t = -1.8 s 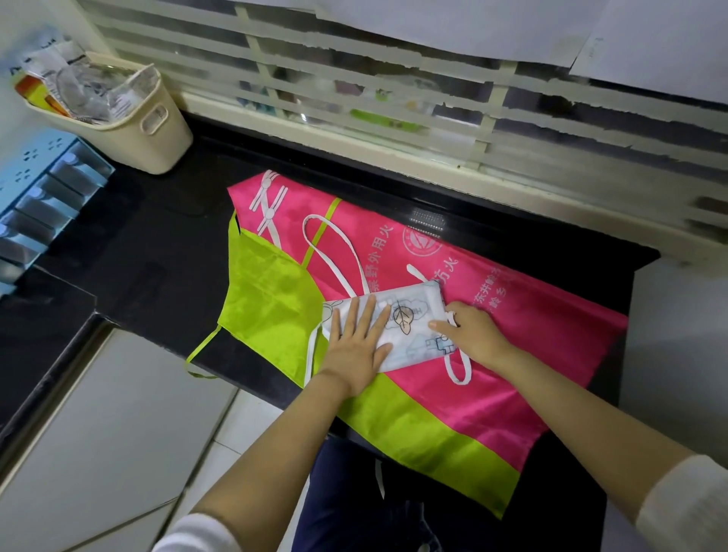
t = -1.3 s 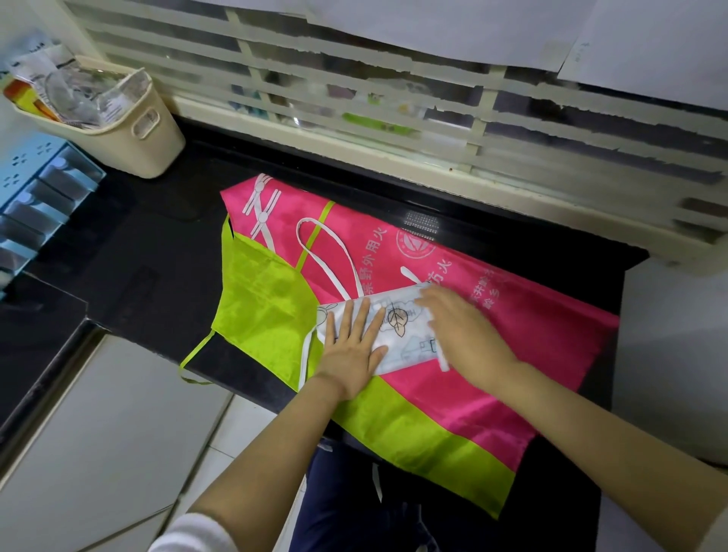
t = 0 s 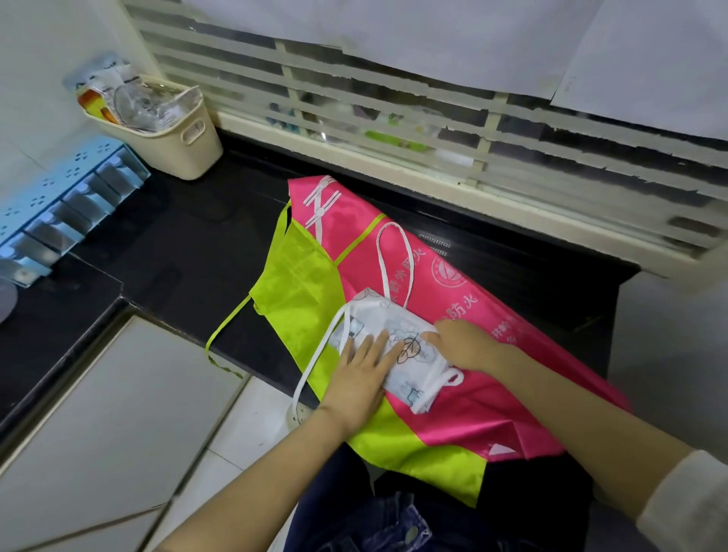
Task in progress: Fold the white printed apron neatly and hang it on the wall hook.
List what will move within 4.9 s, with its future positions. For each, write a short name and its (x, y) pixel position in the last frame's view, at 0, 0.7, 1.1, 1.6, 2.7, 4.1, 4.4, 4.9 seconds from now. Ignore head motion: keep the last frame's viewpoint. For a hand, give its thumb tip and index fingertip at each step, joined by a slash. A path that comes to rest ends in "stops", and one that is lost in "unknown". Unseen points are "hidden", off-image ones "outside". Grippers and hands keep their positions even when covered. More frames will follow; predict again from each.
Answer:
white printed apron: (396, 351) (390, 329) (402, 343) (411, 341) (405, 342) (402, 346) (405, 338) (417, 347)
left hand: (377, 374)/(400, 331) (373, 348)/(409, 320) (370, 370)/(410, 336) (379, 365)/(416, 330) (368, 373)/(413, 338) (380, 357)/(389, 357) (395, 361)/(394, 355) (405, 351)/(402, 359)
right hand: (425, 330)/(439, 341) (402, 353)/(404, 334) (424, 388)/(439, 414) (464, 416)/(500, 449) (475, 424)/(478, 426) (425, 340)/(427, 330) (432, 339)/(437, 332) (440, 342)/(446, 336)

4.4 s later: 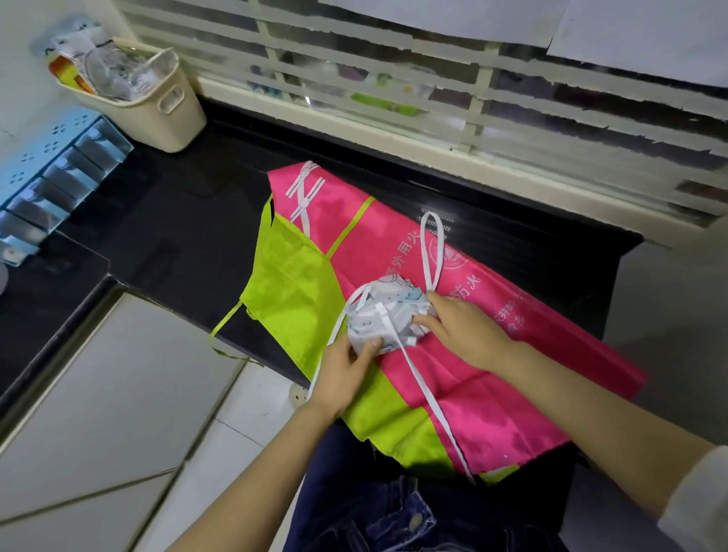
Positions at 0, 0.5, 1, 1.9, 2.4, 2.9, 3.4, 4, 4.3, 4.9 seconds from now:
white printed apron: (389, 314) (402, 323) (399, 319) (406, 317) (411, 319) (412, 319) (413, 317) (414, 323) (419, 332) (401, 301)
left hand: (378, 337)/(379, 331) (389, 327)/(388, 334) (376, 321)/(363, 307) (399, 335)/(389, 290) (398, 336)/(386, 295) (397, 332)/(398, 286) (399, 335)/(396, 285) (412, 312)/(384, 265) (418, 328)/(421, 311) (396, 292)/(396, 292)
right hand: (416, 315)/(423, 308) (425, 317)/(433, 312) (421, 298)/(435, 302) (417, 338)/(421, 342) (423, 363)/(417, 368) (406, 331)/(413, 343) (406, 338)/(418, 344) (425, 338)/(427, 319) (440, 346)/(431, 316) (453, 303)/(450, 316)

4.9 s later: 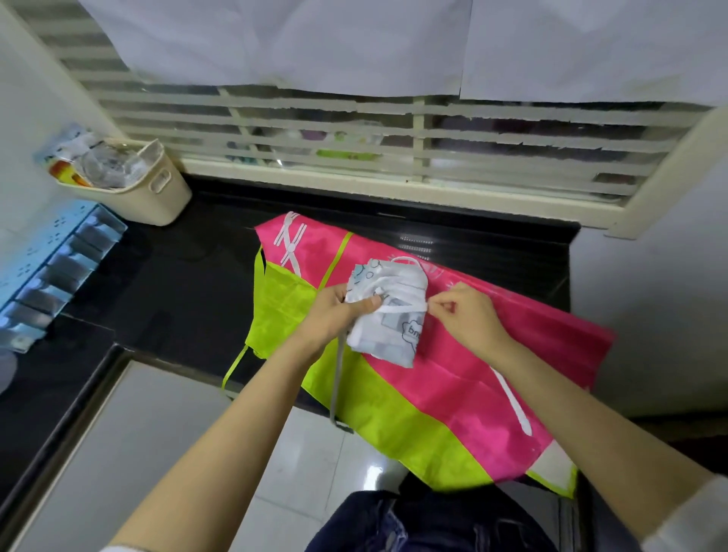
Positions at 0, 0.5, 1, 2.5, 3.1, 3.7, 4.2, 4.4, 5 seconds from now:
white printed apron: (387, 311) (376, 321) (397, 319) (414, 327) (399, 337) (385, 392) (384, 395) (376, 384) (376, 399)
left hand: (380, 302)/(380, 303) (364, 314)/(367, 311) (383, 323)/(370, 336) (347, 320)/(331, 335) (359, 369)/(371, 378) (340, 338)/(339, 339) (366, 335)/(348, 370) (357, 343)/(335, 370) (355, 377)/(337, 381)
right hand: (432, 305)/(432, 318) (380, 312)/(370, 318) (401, 312)/(396, 319) (419, 316)/(425, 329) (401, 329)/(391, 319) (390, 388)/(388, 374) (395, 390)/(394, 379) (399, 376)/(399, 370) (385, 377)/(384, 383)

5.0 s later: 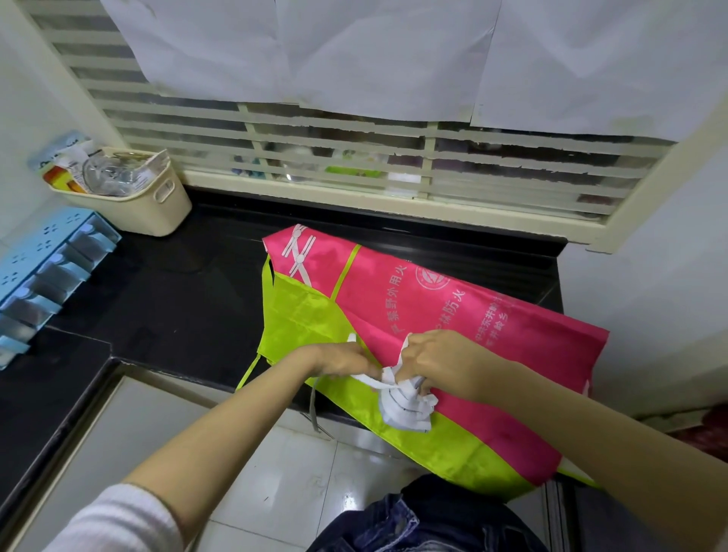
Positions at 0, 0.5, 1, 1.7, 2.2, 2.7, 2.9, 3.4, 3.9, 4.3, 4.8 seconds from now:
white printed apron: (406, 397) (402, 376) (419, 333) (411, 320) (415, 317) (424, 307) (424, 307) (434, 322) (407, 372) (412, 373) (420, 385)
left hand: (382, 378)/(366, 382) (394, 314)/(382, 313) (411, 316)/(399, 331) (390, 323)/(377, 330) (388, 317)/(384, 326) (384, 338)/(394, 326) (394, 335)/(404, 338) (395, 323)/(394, 341) (408, 347)/(404, 359) (423, 355)/(422, 363) (450, 370)/(447, 371)
right hand: (416, 374)/(413, 382) (420, 367)/(429, 366) (406, 324)/(418, 295) (414, 313)/(421, 314) (411, 304)/(412, 308) (425, 290)/(412, 313) (428, 290)/(407, 309) (438, 310)/(424, 330) (427, 354)/(412, 340) (428, 342)/(427, 348) (456, 368)/(458, 381)

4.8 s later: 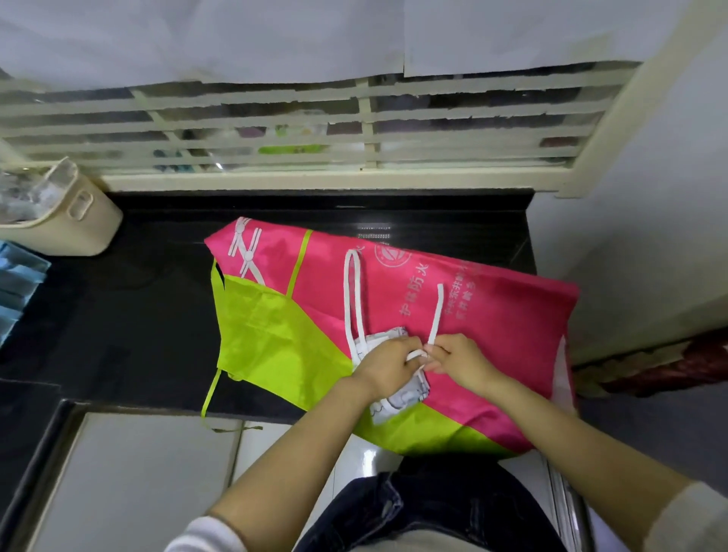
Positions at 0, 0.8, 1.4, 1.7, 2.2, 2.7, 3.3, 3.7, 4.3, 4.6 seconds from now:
white printed apron: (392, 376) (399, 376) (401, 377) (403, 377) (411, 377) (408, 357) (413, 383) (407, 395) stops
left hand: (421, 357)/(418, 358) (419, 342)/(425, 352) (417, 342)/(418, 351) (418, 330)/(419, 354) (413, 330)/(416, 341) (380, 329)/(399, 333) (396, 338)/(401, 356) (410, 354)/(422, 364) (397, 347)/(411, 360) (386, 351)/(404, 359)
right hand: (428, 352)/(432, 364) (420, 343)/(413, 348) (432, 353)/(429, 348) (423, 344)/(430, 336) (421, 342)/(427, 338) (438, 332)/(434, 335) (437, 330)/(435, 328) (415, 329)/(413, 330) (411, 366)/(406, 365) (412, 359)/(415, 363)

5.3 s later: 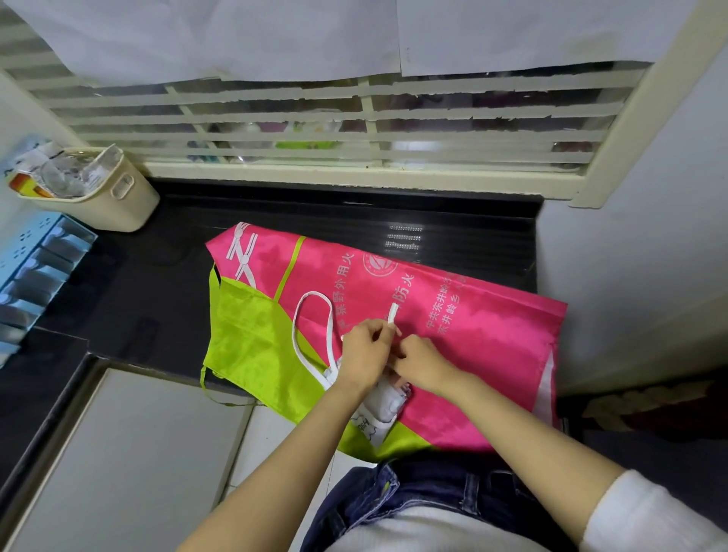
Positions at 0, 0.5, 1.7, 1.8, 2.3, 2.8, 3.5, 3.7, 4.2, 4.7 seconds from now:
white printed apron: (381, 403) (382, 398) (380, 403) (380, 403) (387, 394) (380, 391) (415, 385) (412, 380) (312, 312) (93, 255)
left hand: (389, 323)/(401, 335) (387, 360)/(386, 354) (378, 355)/(380, 366) (383, 362)/(383, 369) (373, 354)/(376, 364) (364, 382)/(348, 346) (385, 374)/(383, 346) (357, 347)/(341, 321) (242, 232)/(209, 181) outside
right hand: (385, 355)/(393, 372) (393, 348)/(390, 349) (390, 361)/(398, 359) (391, 364)/(399, 362) (425, 357)/(421, 360) (415, 373)/(416, 344) (368, 330)/(380, 336) (361, 329)/(375, 342) (274, 248)/(278, 261) outside

